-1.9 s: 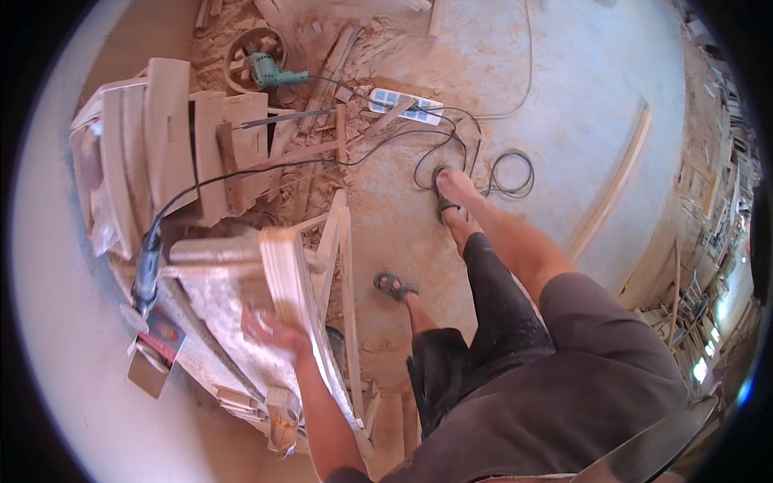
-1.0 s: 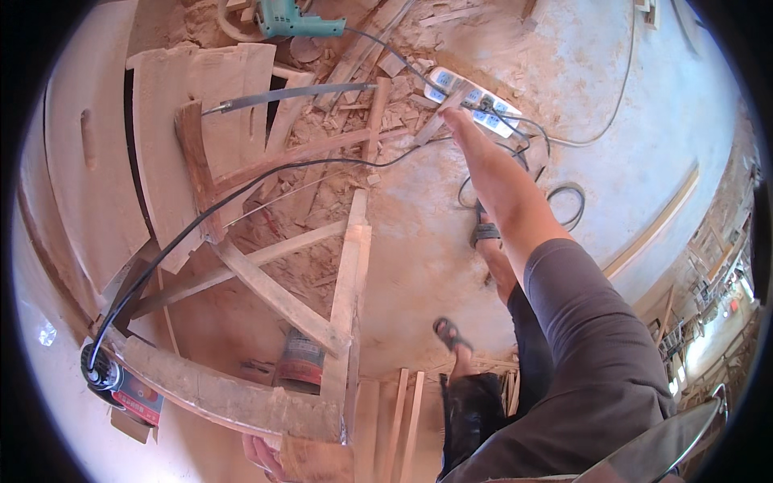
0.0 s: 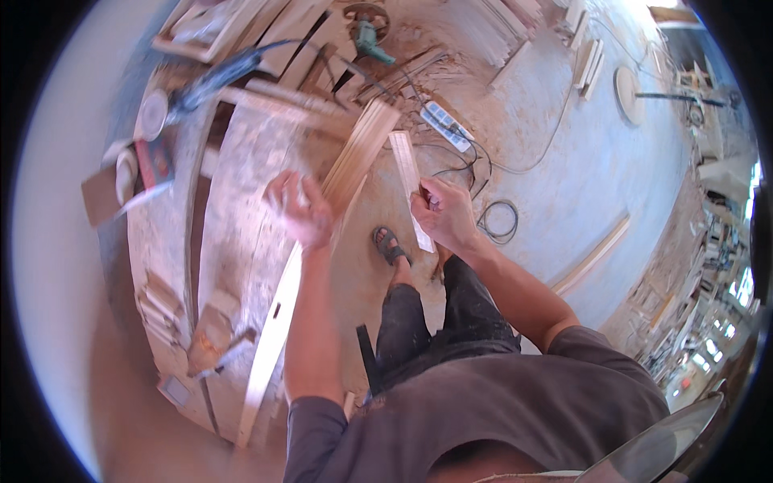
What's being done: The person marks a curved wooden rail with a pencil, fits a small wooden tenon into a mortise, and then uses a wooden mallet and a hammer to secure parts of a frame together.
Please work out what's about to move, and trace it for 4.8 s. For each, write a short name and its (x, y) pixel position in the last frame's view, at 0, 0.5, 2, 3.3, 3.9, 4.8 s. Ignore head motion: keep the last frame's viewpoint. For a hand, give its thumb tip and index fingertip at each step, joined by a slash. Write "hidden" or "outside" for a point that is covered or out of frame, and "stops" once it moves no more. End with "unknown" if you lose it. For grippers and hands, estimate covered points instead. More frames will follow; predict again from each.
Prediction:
short flat wooden slat: (412, 191) (335, 264) (321, 256) (318, 268) (337, 241) (308, 260)
left hand: (304, 180)/(300, 175) (312, 270)/(312, 256) (259, 322)/(254, 316) (263, 323)/(255, 317) stops
right hand: (418, 196)/(420, 192) (371, 291)/(373, 263) (329, 257)/(302, 269) (300, 291)/(315, 281) (313, 258)/(320, 248) (296, 278)/(284, 269)

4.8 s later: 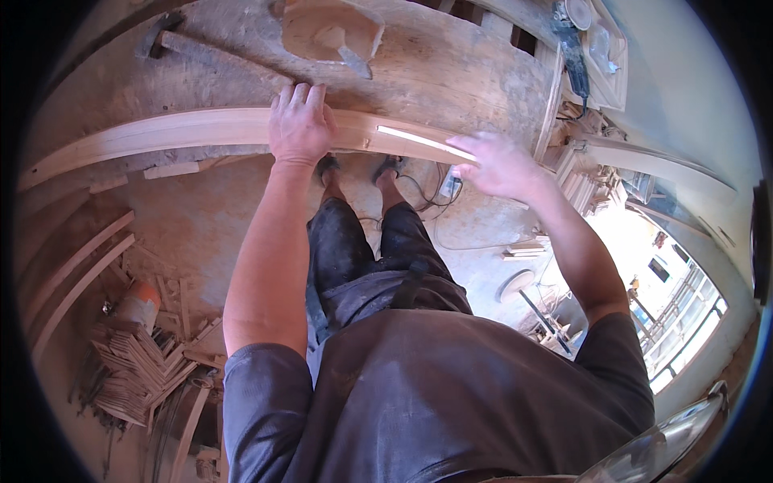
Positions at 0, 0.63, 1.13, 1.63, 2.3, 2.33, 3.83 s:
short flat wooden slat: (435, 145) (451, 164) (381, 178) (345, 164) (321, 170) (320, 171) (373, 121)
left hand: (320, 105)/(322, 87) (357, 118)/(356, 107) (389, 162)/(391, 166) (352, 166)/(340, 184) (332, 171)/(321, 174) (336, 169)/(325, 170) (393, 132)/(387, 106)
right hand: (461, 158)/(455, 137) (464, 192)/(457, 189) (417, 216)/(411, 191) (413, 161)/(412, 127) (429, 154)/(426, 138) (439, 157)/(436, 142) (470, 146)/(477, 131)

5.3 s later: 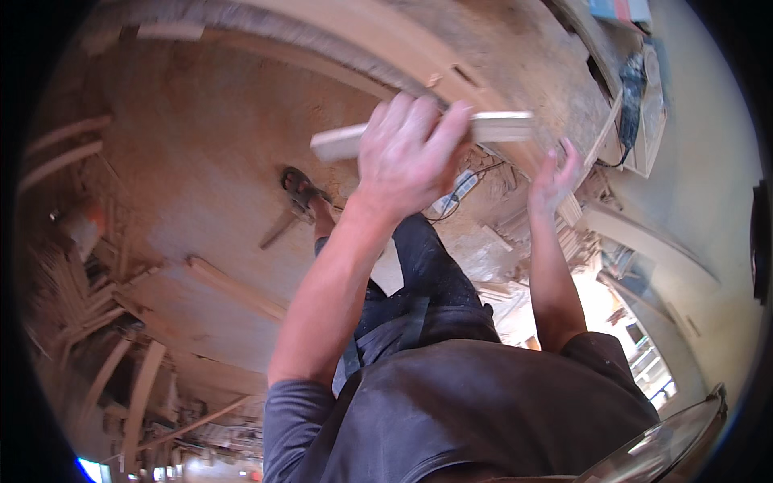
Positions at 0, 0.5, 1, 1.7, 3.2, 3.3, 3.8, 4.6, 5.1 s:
short flat wooden slat: (423, 134) (315, 212) (313, 205) (248, 214) (344, 207) (367, 195) (374, 84) (390, 58) (397, 56)
red carpenter's pencil: hidden hidden hidden hidden (431, 192) (452, 175) (465, 122) (412, 157) (456, 145)
left hand: (451, 141)/(457, 105) (322, 219)/(307, 209) (319, 207)/(308, 200) (261, 207)/(243, 212) (365, 213)/(366, 174) (387, 204)/(396, 165) (372, 103)/(397, 72) (385, 67)/(411, 45) (394, 63)/(404, 53)
right hand: (546, 151)/(554, 140) (414, 201)/(411, 192) (453, 69)/(453, 66) (501, 41)/(504, 43) (417, 202)/(415, 209) (434, 187)/(430, 198) (436, 115)/(429, 123) (399, 160)/(389, 159) (441, 139)/(425, 138)

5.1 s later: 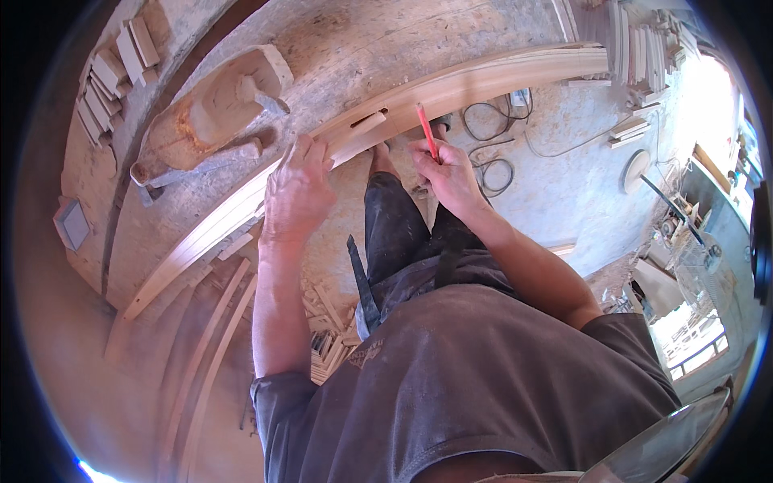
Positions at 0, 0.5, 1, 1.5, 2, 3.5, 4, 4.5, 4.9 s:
red carpenter's pencil: (429, 134) (455, 118) (439, 121) (406, 120) (395, 116) (351, 139) (394, 119) (388, 110) (415, 120)
left hand: (328, 165)/(324, 150) (334, 162)/(328, 140) stops
right hand: (412, 149)/(406, 153) (434, 135)/(423, 133) (422, 138)/(416, 144) (385, 130)/(378, 149) (387, 120)/(375, 149) (347, 142)/(343, 164) (380, 123)/(365, 151) (377, 116)/(365, 143) (395, 125)/(380, 144)

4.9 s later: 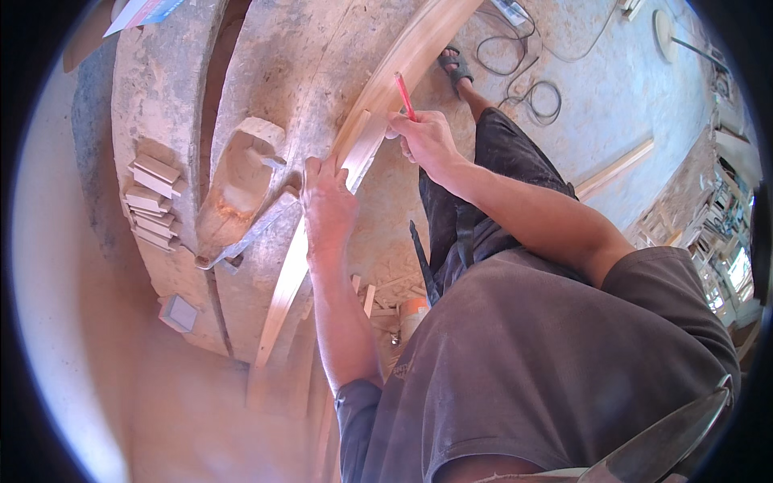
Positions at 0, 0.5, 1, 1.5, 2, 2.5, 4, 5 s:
short flat wooden slat: (345, 164) (337, 189) (368, 207) (454, 169) (330, 224) (321, 213) (263, 231) (258, 230)
red carpenter's pencil: (406, 99) (443, 68) (310, 79) (303, 109) (301, 108) (304, 106) (436, 126) (433, 136)
small glue brush: (268, 158) (268, 158) (268, 158) (268, 158) (268, 158) (268, 158) (251, 126) (255, 122)
left hand: (342, 173)/(338, 156) (342, 207)/(331, 191) (382, 224)/(370, 216) (471, 185)/(459, 181) (350, 220)/(337, 229) (294, 201)/(285, 217) (272, 231)/(253, 231) (268, 232)/(249, 230)
right hand: (391, 114)/(390, 136) (415, 59)/(403, 91) (351, 110)/(349, 101) (344, 123)/(342, 117) (340, 115)/(335, 112) (344, 115)/(341, 111) (400, 116)/(407, 113) (389, 119)/(395, 121)

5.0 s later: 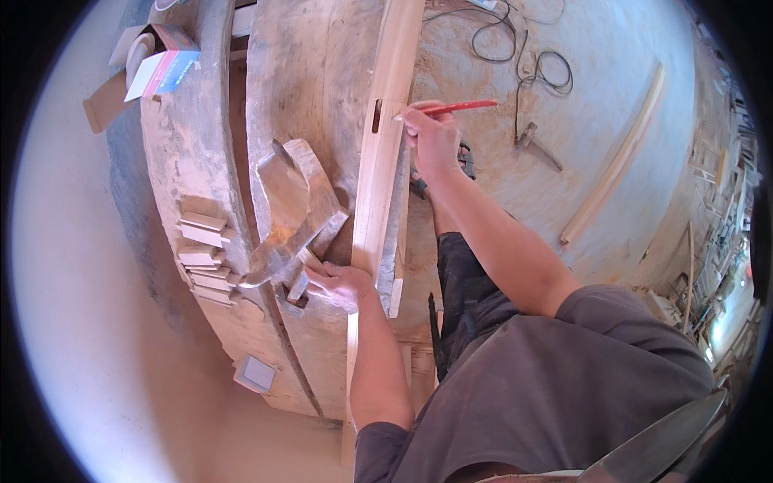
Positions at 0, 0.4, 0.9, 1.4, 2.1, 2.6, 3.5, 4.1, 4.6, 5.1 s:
short flat wooden slat: (314, 266) (313, 263) (312, 261) (314, 262) (320, 258) (314, 283) (235, 279) (243, 247) (248, 247) (279, 277)
red carpenter's pencil: (448, 109) (442, 126) (449, 106) (445, 129) (421, 25) (321, 70) stops
cut-open plastic glue jug: (294, 208) (290, 211) (289, 211) (291, 212) (299, 196) (312, 204) (281, 213) (290, 194) stops
small glue brush: (283, 155) (276, 157) (274, 158) (274, 160) (284, 150) (296, 165) (276, 181) (287, 173) (294, 168) hidden
left hand: (324, 265)/(306, 268) (324, 265)/(305, 268) (325, 266)/(305, 270) (326, 265)/(305, 269) (330, 260)/(310, 263) (324, 280)/(308, 287) (257, 252)/(245, 263) (264, 240)/(247, 257) (266, 242)/(251, 258) (291, 257)/(264, 298)
right hand: (404, 111)/(409, 111) (400, 130)/(404, 129) (405, 104)/(411, 104) (401, 129)/(406, 129) (407, 63)/(406, 67) (339, 49)/(334, 40) (302, 155)/(295, 164) (269, 169)/(273, 164) (294, 162)/(299, 159) (394, 51)/(375, 33)

